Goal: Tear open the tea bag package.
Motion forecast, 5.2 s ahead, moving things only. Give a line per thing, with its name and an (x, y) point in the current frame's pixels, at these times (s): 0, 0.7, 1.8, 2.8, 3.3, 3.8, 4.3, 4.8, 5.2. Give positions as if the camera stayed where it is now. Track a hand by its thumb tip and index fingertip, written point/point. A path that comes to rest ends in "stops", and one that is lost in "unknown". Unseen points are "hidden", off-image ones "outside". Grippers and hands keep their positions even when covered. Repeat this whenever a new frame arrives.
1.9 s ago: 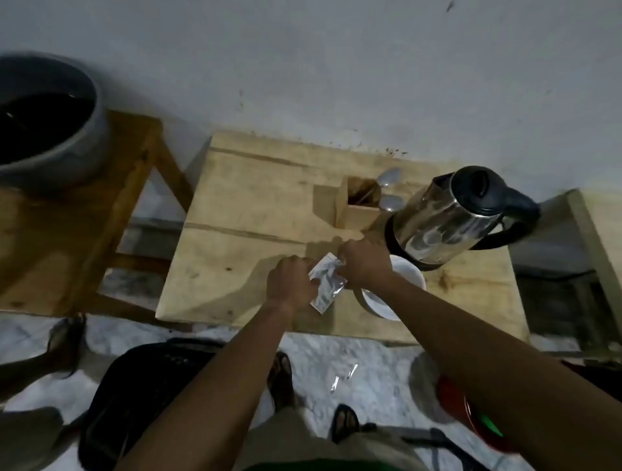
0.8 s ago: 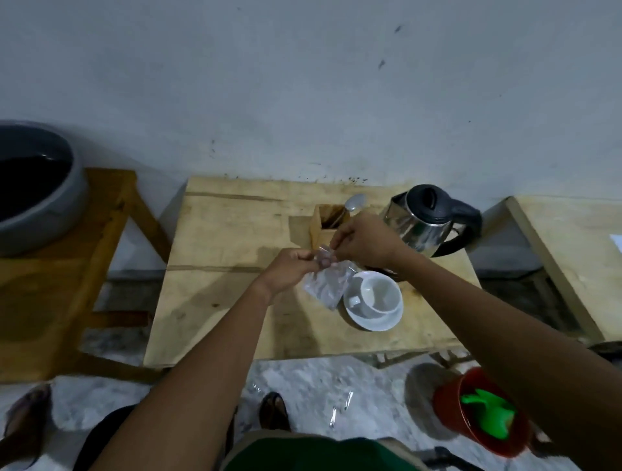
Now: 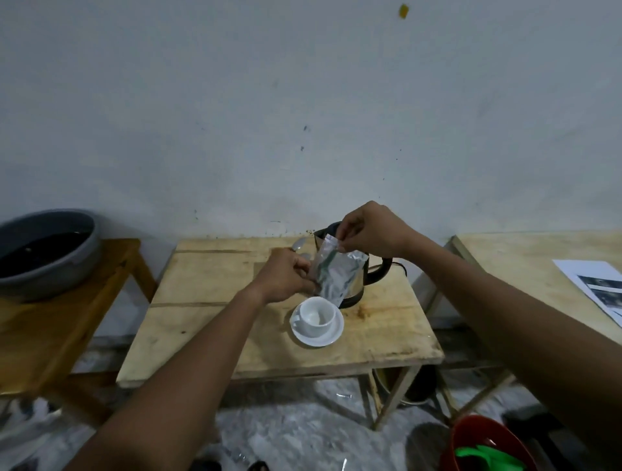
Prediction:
silver foil tea packet: (336, 271) (359, 271) (283, 250) (270, 254) (269, 258) (253, 253) (231, 252) (238, 255) (246, 251)
left hand: (314, 293)/(303, 289) (351, 240)/(357, 241) (287, 218)/(293, 227) (276, 225)/(281, 232) (278, 235)/(281, 238) (261, 229)/(266, 231) (243, 231)/(245, 234) (254, 236)/(257, 235) (259, 229)/(267, 228)
right hand: (342, 250)/(339, 243) (363, 228)/(361, 231) (299, 216)/(293, 217) (291, 225)/(286, 225) (288, 226)/(283, 229) (272, 225)/(267, 225) (249, 222)/(243, 223) (263, 228)/(256, 228) (272, 223)/(257, 226)

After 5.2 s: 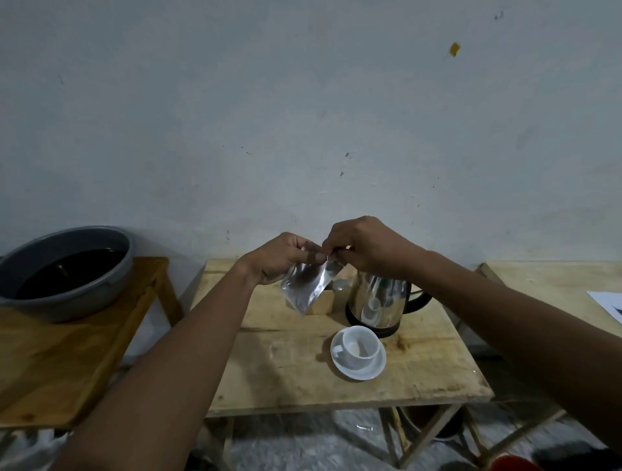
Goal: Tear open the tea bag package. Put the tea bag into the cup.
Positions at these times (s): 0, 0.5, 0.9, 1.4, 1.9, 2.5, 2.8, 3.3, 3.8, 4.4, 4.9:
silver foil tea packet: (310, 282) (304, 291) (311, 318) (323, 317) (371, 358) (382, 339) (375, 342) (358, 342) stops
narrow silver foil strip: hidden hidden hidden (387, 321) (411, 362) (414, 372) stops
left hand: (322, 259)/(327, 258) (327, 273)/(327, 271) (329, 290)/(333, 294) (341, 302)/(340, 299) (390, 337)/(388, 335) (385, 359)/(380, 338) (341, 353)/(339, 349) (340, 346)/(340, 340) stops
right hand: (340, 255)/(325, 257) (335, 265)/(323, 265) (342, 282)/(334, 284) (389, 329)/(388, 325) (407, 366)/(405, 352) (412, 345)/(405, 339) (406, 334)/(399, 330) (372, 330)/(368, 324) (373, 328)/(366, 329) (369, 329)/(373, 331) (373, 327)/(380, 333)

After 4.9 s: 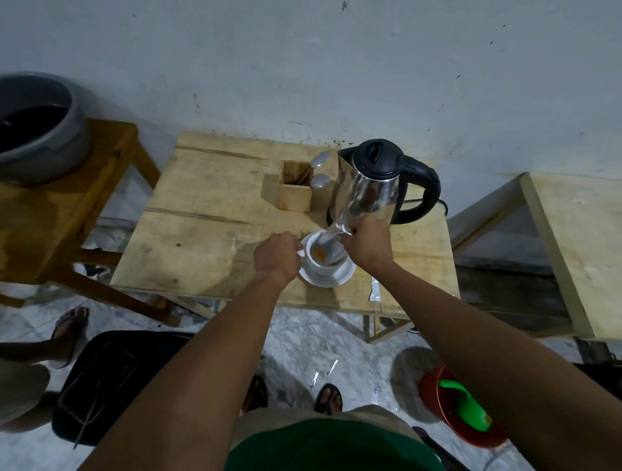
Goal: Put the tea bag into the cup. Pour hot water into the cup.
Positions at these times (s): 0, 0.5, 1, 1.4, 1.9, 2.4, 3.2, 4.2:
silver foil tea packet: (333, 244) (356, 248) (378, 271) (376, 268) stops
steel electric kettle with black handle: (370, 187) (370, 187) (370, 187) (370, 187) (370, 187) (371, 194) (382, 187) (400, 232)
right hand: (344, 237)/(350, 244) (361, 258)/(372, 263) (377, 278)/(394, 286) (375, 279)/(391, 279) (393, 228)/(405, 224) (424, 164)/(420, 172) (422, 144)/(428, 184) (350, 209)/(402, 207)

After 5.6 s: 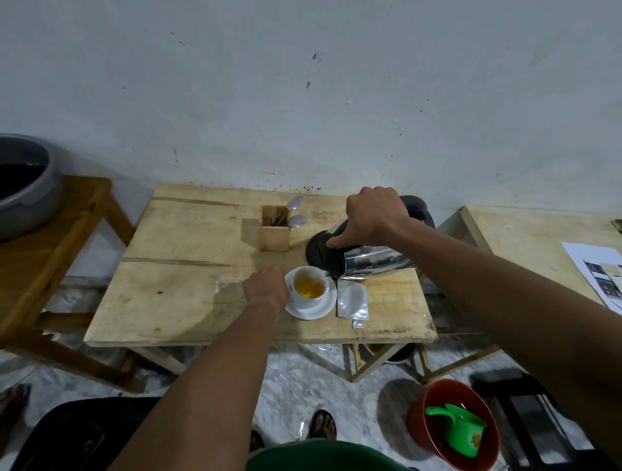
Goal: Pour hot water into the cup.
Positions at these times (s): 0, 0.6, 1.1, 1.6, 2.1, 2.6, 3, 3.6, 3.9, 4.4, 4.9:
steel electric kettle with black handle: (379, 247) (373, 247) (372, 251) (377, 242) (346, 220) (347, 224) (346, 229) (344, 228) (347, 228) (346, 225) (345, 230)
right hand: (327, 238)/(364, 224) (324, 240)/(362, 225) (329, 237)/(368, 227) (356, 202)/(401, 203) (376, 183)/(384, 219) (381, 195)/(382, 228) (381, 200)/(386, 231) (378, 195)/(380, 224) (385, 198)/(385, 228) (382, 196)/(380, 223) (380, 197)/(385, 227)

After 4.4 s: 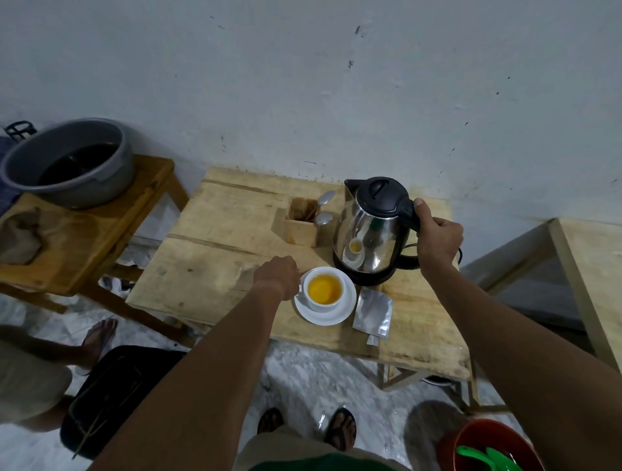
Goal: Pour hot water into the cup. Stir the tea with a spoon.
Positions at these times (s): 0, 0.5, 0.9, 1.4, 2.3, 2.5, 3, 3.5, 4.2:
metal spoon: (317, 219) (317, 219) (317, 219) (317, 220) (321, 224) (320, 217) (353, 269) (346, 290) (333, 282)
left hand: (295, 282)/(290, 272) (295, 283)/(293, 275) (293, 283)/(292, 277) (297, 289)/(298, 286) (294, 293)/(298, 286) (294, 292)/(295, 286) (291, 289)/(297, 289) (293, 286)/(299, 282) (295, 286)/(297, 277)
right hand: (417, 202)/(412, 233) (413, 203)/(418, 238) (417, 203)/(419, 227) (320, 225)/(322, 221) (313, 217)/(314, 214) (304, 211)/(309, 210) (349, 240)/(349, 240) (340, 295)/(342, 281) (327, 273)/(328, 269)

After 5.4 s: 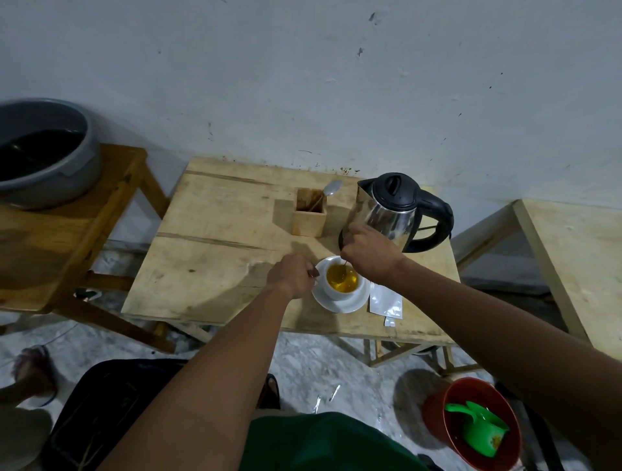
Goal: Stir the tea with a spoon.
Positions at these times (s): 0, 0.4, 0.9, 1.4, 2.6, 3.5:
metal spoon: (346, 269) (351, 271) (358, 270) (361, 278) (361, 285) (373, 288)
right hand: (351, 254)/(352, 256) (362, 262)/(354, 256) (373, 267)/(370, 261) (373, 274)/(376, 277) (378, 294)/(366, 280) (401, 311)/(393, 311)

